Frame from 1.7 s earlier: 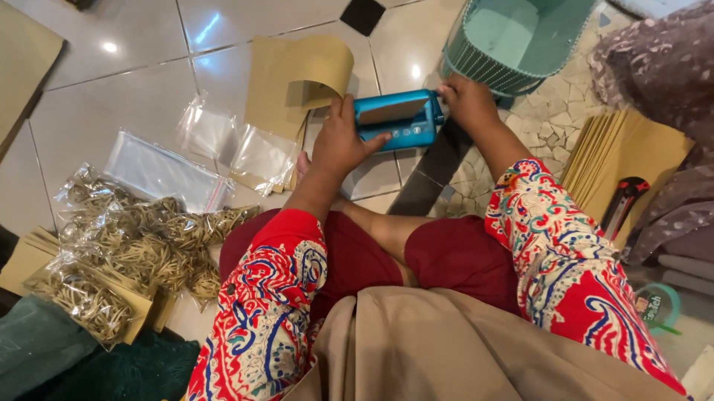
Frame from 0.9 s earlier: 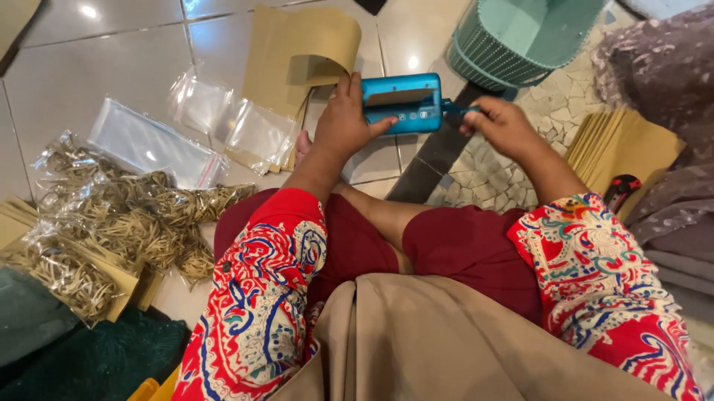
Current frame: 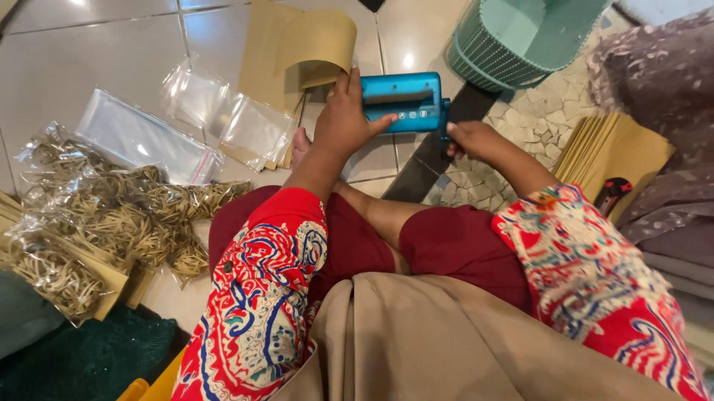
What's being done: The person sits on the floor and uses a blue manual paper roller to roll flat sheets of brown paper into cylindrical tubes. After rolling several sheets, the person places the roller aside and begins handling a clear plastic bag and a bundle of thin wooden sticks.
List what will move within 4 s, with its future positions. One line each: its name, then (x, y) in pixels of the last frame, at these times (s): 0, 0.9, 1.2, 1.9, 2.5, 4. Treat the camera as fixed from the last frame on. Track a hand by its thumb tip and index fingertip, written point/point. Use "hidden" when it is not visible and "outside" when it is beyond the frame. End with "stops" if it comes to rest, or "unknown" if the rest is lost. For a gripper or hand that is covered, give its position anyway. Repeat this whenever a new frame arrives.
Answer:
left hand: (397, 116)/(356, 66) (395, 116)/(356, 67) (396, 116)/(357, 69) (395, 117)/(357, 68) (395, 124)/(357, 72) (354, 53)/(340, 17)
right hand: (447, 125)/(450, 150) (442, 67)/(436, 79) (444, 116)/(442, 139) (462, 135)/(461, 152) (460, 124)/(460, 143) (474, 85)/(468, 81)

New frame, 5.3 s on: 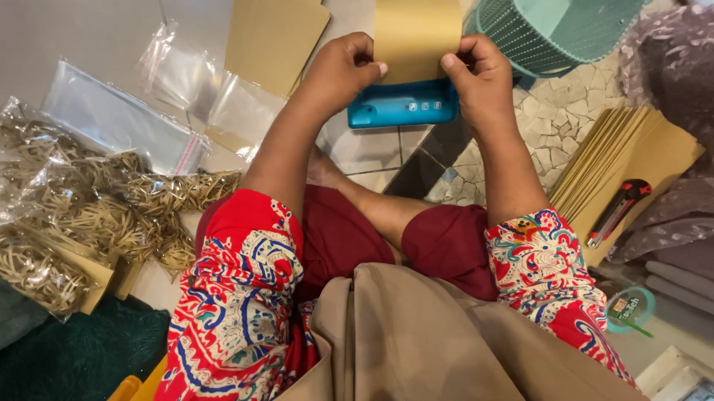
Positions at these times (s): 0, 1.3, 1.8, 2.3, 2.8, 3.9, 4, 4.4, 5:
curled brown paper sheet: (416, 40) (410, 57) (410, 60) (405, 58) stops
left hand: (385, 69)/(371, 69) (381, 87)/(369, 80) (379, 90)/(367, 86) (379, 89)/(367, 85) (378, 87)/(365, 85) (376, 89)/(365, 84) (376, 88)/(363, 85) (372, 60)/(380, 44) (437, 131)/(448, 118)
right hand: (446, 57)/(448, 53) (441, 81)/(443, 78) (439, 85)/(438, 81) (438, 80)/(437, 78) (472, 64)/(463, 56) (440, 113)/(449, 54) (440, 113)/(448, 54) (442, 115)/(447, 54) (464, 148)/(468, 97)

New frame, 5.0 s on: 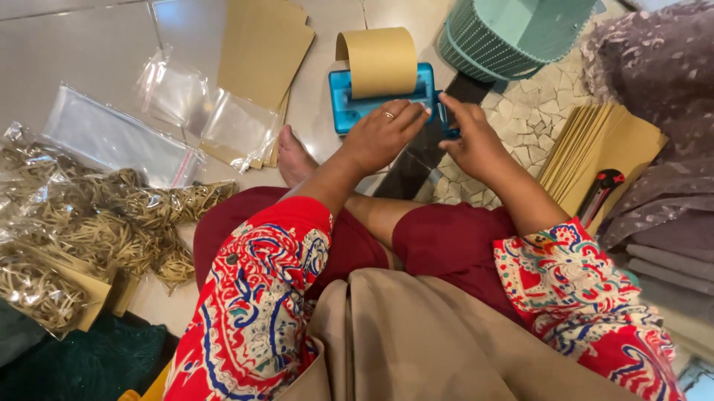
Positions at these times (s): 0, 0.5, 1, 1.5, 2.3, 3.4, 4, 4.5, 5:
curled brown paper sheet: (379, 61) (379, 61) (378, 64) (376, 69) (378, 68) (379, 49) (387, 43) (393, 49) (392, 65)
right hand: (444, 144)/(443, 96) (450, 132)/(459, 124) (450, 53)/(453, 52) (437, 132)/(438, 120) (446, 48)/(451, 44) (455, 49)/(460, 44) (442, 126)/(442, 122) (460, 123)/(456, 114) (441, 48)/(439, 53)

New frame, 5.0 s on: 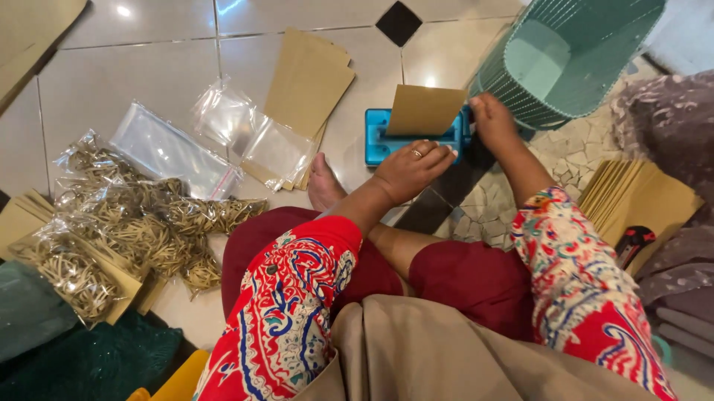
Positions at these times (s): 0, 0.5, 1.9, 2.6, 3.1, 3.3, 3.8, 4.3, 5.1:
curled brown paper sheet: (425, 110) (429, 116) (423, 131) hidden hidden hidden hidden hidden hidden
left hand: (445, 159)/(453, 154) (448, 159)/(454, 155) (445, 163)/(457, 156) (443, 163)/(456, 158) (445, 162)/(458, 157) (445, 162)/(458, 157) (446, 163)/(459, 156) (447, 158)/(458, 154) (295, 140)/(277, 133)
right hand: (472, 99)/(470, 102) (470, 181)/(470, 168) (468, 188)/(470, 177) (481, 99)/(486, 96) (466, 162)/(467, 169) (475, 179)/(472, 177) (497, 112)/(487, 124) (470, 144)/(469, 152) (444, 190)/(443, 179)

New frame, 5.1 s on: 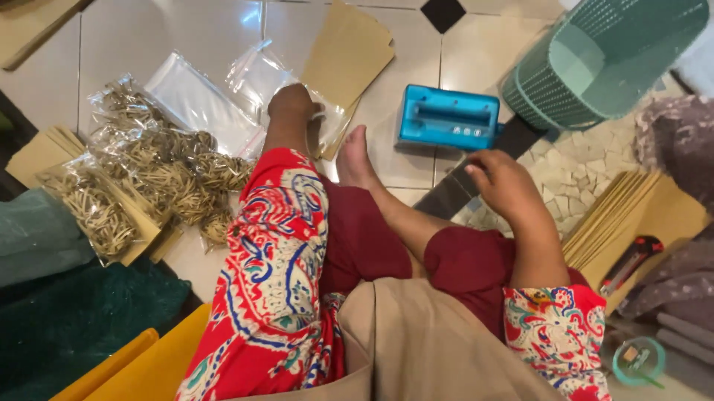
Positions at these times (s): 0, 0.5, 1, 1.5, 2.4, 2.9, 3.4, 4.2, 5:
clear plastic bag: (310, 115) (318, 110) (467, 123) (516, 130) (511, 137) (470, 123) (512, 148) (442, 150) (478, 124)
left hand: (323, 110)/(305, 100) (298, 73)/(294, 72) (446, 142)/(452, 145) (473, 137)/(468, 111) (455, 104)/(500, 113) (474, 108)/(480, 110) (489, 149)/(485, 140) (407, 49)/(380, 3) (436, 78)/(454, 70)
right hand: (469, 170)/(468, 159) (454, 158)/(451, 150) (514, 138)/(489, 109) (502, 140)/(491, 135) (487, 158)/(477, 156) (485, 153)/(480, 133) (526, 151)/(545, 123) (496, 159)/(495, 155) (475, 175)/(475, 171)

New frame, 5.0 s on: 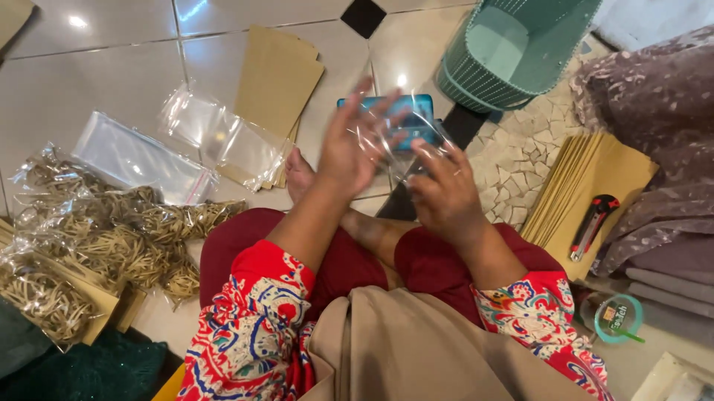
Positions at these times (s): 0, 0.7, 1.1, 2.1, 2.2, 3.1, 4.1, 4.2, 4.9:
clear plastic bag: (396, 139) (347, 114) (340, 102) (257, 65) (258, 66) (254, 66) (262, 63) (266, 63) (294, 101)
left hand: (354, 95)/(373, 82) (295, 61)/(300, 66) (277, 69)/(298, 69) (283, 67)/(279, 56) (282, 65)/(277, 53) (275, 58)/(270, 50) (289, 63)/(281, 53) (293, 62)/(287, 55) (290, 84)/(274, 81)
right hand: (415, 184)/(413, 180) (403, 186)/(403, 188) (403, 178)/(401, 173) (398, 153)/(409, 85) (390, 164)/(388, 97) (396, 160)/(380, 103) (396, 162)/(383, 103) (395, 161)/(383, 101) (414, 137)/(419, 86)

